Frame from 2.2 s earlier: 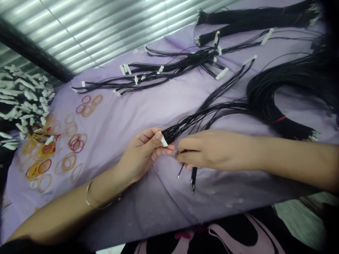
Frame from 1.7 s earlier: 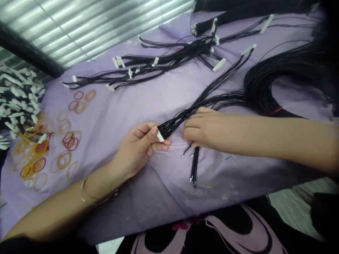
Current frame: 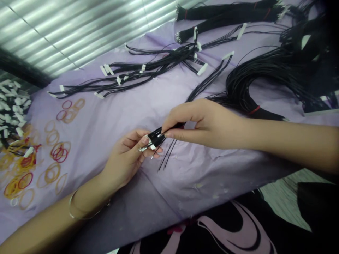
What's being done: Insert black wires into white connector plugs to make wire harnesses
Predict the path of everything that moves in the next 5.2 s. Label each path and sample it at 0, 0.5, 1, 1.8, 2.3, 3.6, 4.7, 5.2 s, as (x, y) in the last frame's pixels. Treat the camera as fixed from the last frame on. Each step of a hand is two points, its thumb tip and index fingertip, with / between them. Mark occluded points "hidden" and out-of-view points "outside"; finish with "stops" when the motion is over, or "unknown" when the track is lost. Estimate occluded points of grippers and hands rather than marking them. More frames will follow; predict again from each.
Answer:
black wire harness with white plugs: (190, 99) (191, 96) (191, 96) (189, 99) (190, 97) (190, 100) (188, 109) (186, 111)
left hand: (154, 139)/(154, 137) (152, 138)/(154, 137) (153, 138)/(155, 137) (152, 138)/(156, 139) (152, 138)/(155, 138) (153, 139)/(157, 141) (156, 142)/(161, 145) (158, 141)/(161, 144)
right hand: (168, 136)/(164, 137) (176, 131)/(177, 134) (174, 129)/(174, 132) (174, 135)/(174, 137) (175, 131)/(175, 134) (174, 135)/(174, 137) (167, 142)/(167, 144) (164, 143)/(166, 147)

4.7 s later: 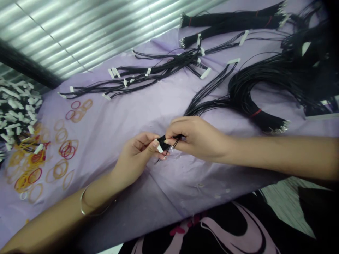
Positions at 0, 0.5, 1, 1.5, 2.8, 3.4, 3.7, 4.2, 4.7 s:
black wire harness with white plugs: (191, 111) (189, 113) (196, 95) (192, 100) (195, 106) (193, 109) (191, 110) (187, 105) (189, 104)
left hand: (161, 142)/(165, 144) (162, 141)/(164, 143) (156, 136)/(159, 136) (154, 136)/(159, 137) (160, 142)/(167, 145) (160, 143)/(166, 147) (160, 143)/(165, 147) (151, 135)/(156, 139) (149, 134)/(155, 138)
right hand: (170, 142)/(171, 144) (167, 143)/(169, 146) (173, 129)/(168, 127) (171, 137)/(169, 136) (171, 139)/(175, 141) (169, 143)/(173, 145) (167, 144)/(171, 145) (172, 134)/(172, 134) (174, 146)/(163, 137)

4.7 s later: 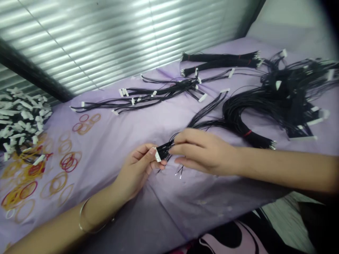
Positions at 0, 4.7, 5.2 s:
left hand: (158, 148)/(162, 151) (159, 161)/(173, 142) unknown
right hand: (179, 160)/(170, 152) (251, 135)/(254, 132) (274, 117)/(279, 112)

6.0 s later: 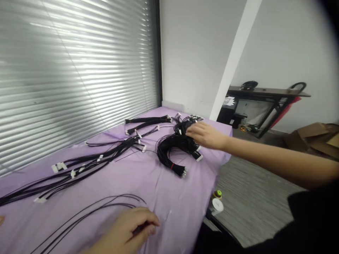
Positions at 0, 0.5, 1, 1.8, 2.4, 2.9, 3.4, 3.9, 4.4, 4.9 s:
large bundle of black wires: (173, 143) (173, 143) (174, 139) (169, 104) outside hidden outside (68, 85) (66, 87) outside
red rubber band: (172, 167) (172, 167) (172, 167) (179, 143) (201, 59) (71, 140) hidden (105, 168) (112, 152) hidden
left hand: (154, 225)/(159, 228) (153, 224)/(158, 226) (153, 222)/(159, 223) (129, 193)/(135, 192) (97, 176)/(122, 172) (81, 162)/(91, 160) unknown
right hand: (190, 138)/(185, 135) (188, 152)/(193, 135) (186, 142)/(188, 137) (185, 86)/(180, 81) unknown

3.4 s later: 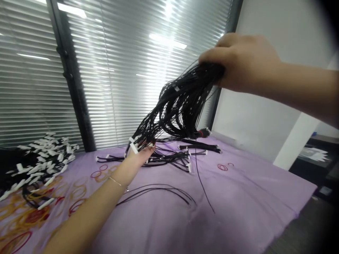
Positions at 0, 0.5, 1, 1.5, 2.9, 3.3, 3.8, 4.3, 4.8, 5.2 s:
large bundle of black wires: (185, 102) (198, 115) (201, 116) (158, 165) (119, 180) (144, 172) (140, 180) (144, 177) (123, 162) (116, 160)
red rubber band: (200, 133) (215, 148) (218, 142) (188, 189) hidden (173, 202) (168, 221) (172, 206) (160, 188) (155, 191)
right hand: (207, 74)/(201, 64) (215, 92)/(214, 82) (219, 95)/(217, 89) (171, 126)/(165, 123) (143, 140)/(146, 141) (152, 123)/(158, 132) (150, 133)/(148, 133) (136, 127)/(134, 121) (153, 173)/(152, 167) (159, 194)/(155, 187)

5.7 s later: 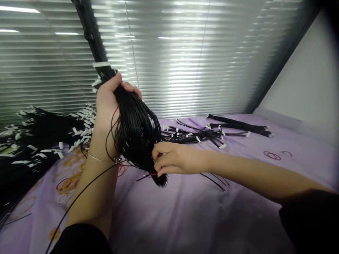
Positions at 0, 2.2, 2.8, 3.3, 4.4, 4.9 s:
large bundle of black wires: (136, 131) (120, 119) (132, 124) (133, 125) (124, 130) (132, 119)
red rubber band: (155, 174) (162, 136) (172, 159) (176, 159) (182, 181) hidden
left hand: (121, 72)/(118, 81) (89, 70)/(85, 73) (104, 69)/(101, 73) (101, 67)/(100, 74) unknown
right hand: (160, 176)/(159, 173) (229, 138)/(225, 136) (177, 161)/(168, 153) (176, 169)/(179, 159) (188, 170)/(185, 177) (243, 137)/(245, 139)

